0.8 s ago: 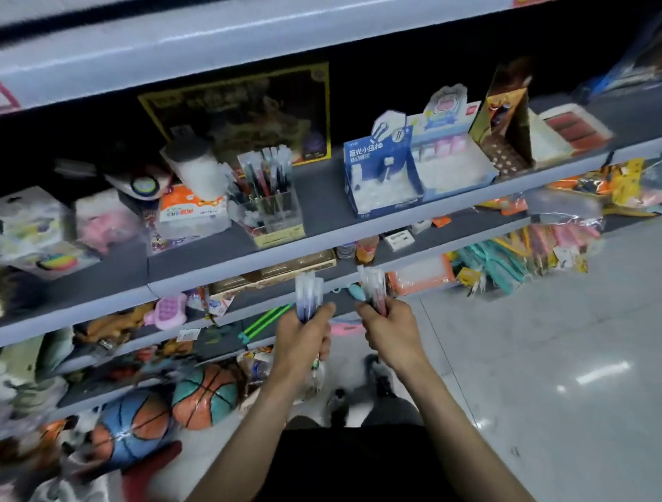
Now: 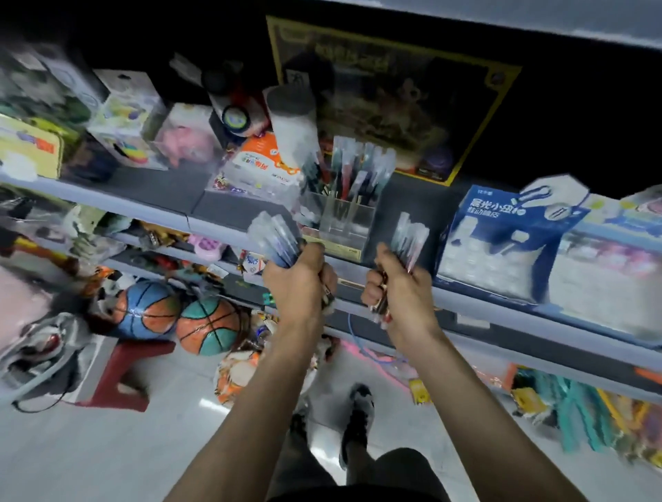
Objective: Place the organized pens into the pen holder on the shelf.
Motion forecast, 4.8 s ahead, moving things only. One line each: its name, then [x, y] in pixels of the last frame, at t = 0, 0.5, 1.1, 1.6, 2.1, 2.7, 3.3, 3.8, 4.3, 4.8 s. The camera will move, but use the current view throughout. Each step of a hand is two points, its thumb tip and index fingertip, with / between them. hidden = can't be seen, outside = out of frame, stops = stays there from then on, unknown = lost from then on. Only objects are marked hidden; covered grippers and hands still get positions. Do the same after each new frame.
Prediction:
bunch of blue pens with translucent caps: [284, 252] [271, 211] [317, 192] [330, 204] [324, 206] [331, 218] stops
bunch of red and black pens with translucent caps: [400, 264] [407, 249] [406, 231] [414, 194] [409, 185] [382, 193] [373, 197] [365, 208] [360, 204] [355, 221]
left hand: [322, 255]/[309, 263] [302, 196]/[298, 217] [335, 179]/[330, 186] [346, 185]/[317, 168] [326, 184]/[322, 180] [314, 188]/[314, 184] [310, 189]/[310, 186] [312, 192]/[314, 188] [312, 188]/[316, 183] [287, 204]/[299, 198]
right hand: [375, 247]/[377, 269] [383, 230]/[387, 252] [386, 209]/[391, 232] [398, 171]/[389, 186] [391, 166]/[386, 172] [365, 174]/[365, 182] [350, 178]/[364, 182] [333, 190]/[362, 179] [331, 184]/[340, 190] [373, 187]/[369, 181]

